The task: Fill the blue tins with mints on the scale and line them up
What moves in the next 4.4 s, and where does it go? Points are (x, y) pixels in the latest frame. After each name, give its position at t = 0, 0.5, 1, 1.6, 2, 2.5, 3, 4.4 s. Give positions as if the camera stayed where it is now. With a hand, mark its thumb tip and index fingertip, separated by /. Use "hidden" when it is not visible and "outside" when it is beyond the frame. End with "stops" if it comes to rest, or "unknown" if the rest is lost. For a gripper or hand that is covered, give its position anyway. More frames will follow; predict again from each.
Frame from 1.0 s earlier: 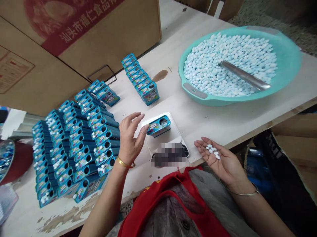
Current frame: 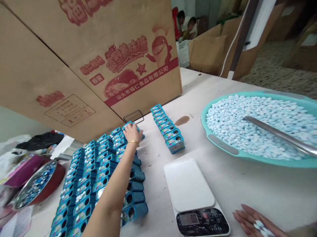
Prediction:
blue mint tin: (139, 134) (168, 160) (192, 177) stops
handful of white mints: (273, 232) (268, 228) (273, 227) (258, 236) (225, 191) (202, 173) hidden (197, 183)
left hand: (144, 130)/(139, 128) (168, 162)/(163, 164) (198, 188)/(190, 172) (172, 215)/(172, 212) (173, 208)/(173, 203) (171, 208)/(171, 204) (178, 212)/(179, 209) (179, 215)/(181, 212)

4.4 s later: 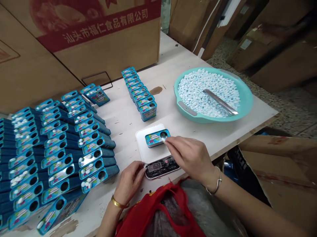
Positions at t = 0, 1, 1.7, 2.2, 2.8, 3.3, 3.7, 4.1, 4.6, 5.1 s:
blue mint tin: (157, 138) (157, 138) (157, 138) (157, 138) (157, 138) (154, 114) (151, 119) stops
blue mint tin: (99, 97) (99, 97) (99, 97) (99, 97) (99, 97) (99, 97) (99, 97) (98, 98) (142, 147) (142, 150)
handful of white mints: (164, 140) (184, 115) (186, 124) (187, 129) hidden hidden hidden hidden hidden (184, 154)
left hand: (145, 170)/(146, 168) (140, 171)/(141, 169) (140, 173)/(141, 170) (140, 172)/(141, 170) (148, 161)/(139, 145) (153, 120)/(152, 112) (122, 100)/(117, 94) (97, 94)/(98, 94) (142, 147)/(140, 145) (129, 181)/(126, 171)
right hand: (169, 148)/(163, 146) (184, 117)/(184, 117) (162, 136)/(156, 132) (185, 123)/(182, 123) (179, 120)/(173, 121) (173, 127)/(169, 126) (165, 135)/(162, 133) (166, 128)/(162, 126) (157, 124)/(157, 124) (182, 152)/(180, 152)

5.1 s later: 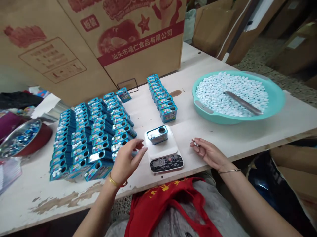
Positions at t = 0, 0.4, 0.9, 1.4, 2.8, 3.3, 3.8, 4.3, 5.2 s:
handful of white mints: (196, 143) (187, 144) (175, 147) (163, 149) (181, 146) (195, 158) (194, 159) (184, 156) (183, 146)
left hand: (146, 149)/(145, 144) (144, 173)/(143, 165) (146, 171)/(148, 164) (157, 141)/(153, 129) (159, 140)/(156, 132) (144, 136)/(139, 126) (157, 137)/(157, 129) (162, 142)/(165, 136) (163, 132)/(167, 129)
right hand: (194, 140)/(193, 142) (185, 144)/(186, 144) (156, 133)/(158, 134) (166, 141)/(162, 143) (181, 140)/(177, 140) (192, 151)/(190, 148) (192, 154)/(189, 150) (183, 151)/(178, 148) (182, 140)/(178, 135)

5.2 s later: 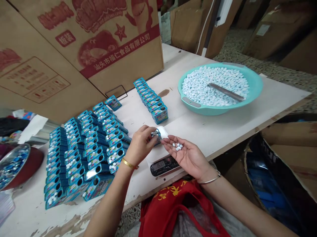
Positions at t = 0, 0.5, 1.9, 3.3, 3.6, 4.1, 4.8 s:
blue mint tin: (155, 136) (152, 138) (168, 112) (166, 119) stops
blue mint tin: (113, 103) (113, 103) (113, 103) (149, 144) (147, 144) (146, 147) (146, 147)
handful of white mints: (177, 146) (193, 154) (189, 146) (180, 152) (191, 161) hidden hidden
left hand: (156, 136)/(159, 131) (142, 133)/(143, 134) (167, 118)/(166, 108) (147, 142)/(145, 141) (150, 149)/(145, 139) (142, 192)/(143, 187) (143, 188)/(145, 184)
right hand: (175, 139)/(171, 136) (191, 148)/(187, 143) (184, 139)/(181, 138) (175, 145)/(172, 146) (187, 157)/(184, 154) (182, 165)/(180, 162) (147, 141)/(145, 141)

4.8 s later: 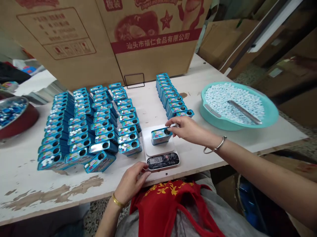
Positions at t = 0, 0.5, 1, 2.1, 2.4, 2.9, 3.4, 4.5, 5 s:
blue mint tin: (130, 147) (130, 147) (130, 147) (130, 147) (130, 147) (130, 147) (130, 147) (130, 147) (136, 145)
left hand: (150, 172)/(150, 169) (148, 172)/(150, 170) (138, 170)/(138, 171) (141, 169)/(141, 170) (141, 169)/(141, 170) (141, 168)/(140, 171) (141, 168)/(140, 166) (153, 137)/(148, 130) (140, 147)/(138, 148)
right hand: (169, 129)/(166, 128) (163, 128)/(160, 126) (220, 112)/(225, 114) (169, 129)/(165, 128) (167, 124)/(167, 125) (183, 134)/(183, 133) (170, 124)/(170, 124) (194, 151)/(190, 149) (190, 151)/(188, 150)

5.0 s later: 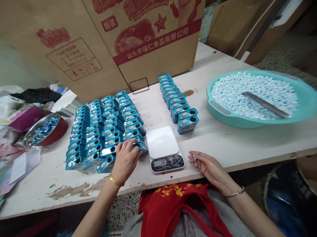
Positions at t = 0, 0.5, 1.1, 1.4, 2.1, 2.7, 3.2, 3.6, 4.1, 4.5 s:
blue mint tin: (139, 147) (166, 135) (163, 137) stops
handful of white mints: (194, 158) hidden hidden hidden (156, 151) (167, 158) (202, 161) (190, 157) (176, 152) (176, 151)
left hand: (140, 150)/(140, 151) (171, 138)/(169, 135) (143, 161)/(142, 156) (144, 154)/(143, 149) (157, 142)/(157, 139) (161, 148)/(164, 143) (144, 138)/(144, 135) (159, 143)/(156, 127) (162, 146)/(169, 141) (163, 147)/(169, 146)
right hand: (193, 153)/(191, 152) (196, 154)/(194, 153) (190, 154)/(189, 153) (182, 148)/(180, 147) (159, 145)/(154, 145) (162, 146)/(161, 148) (197, 155)/(195, 150) (186, 150)/(184, 147) (176, 142)/(175, 142) (175, 144)/(173, 142)

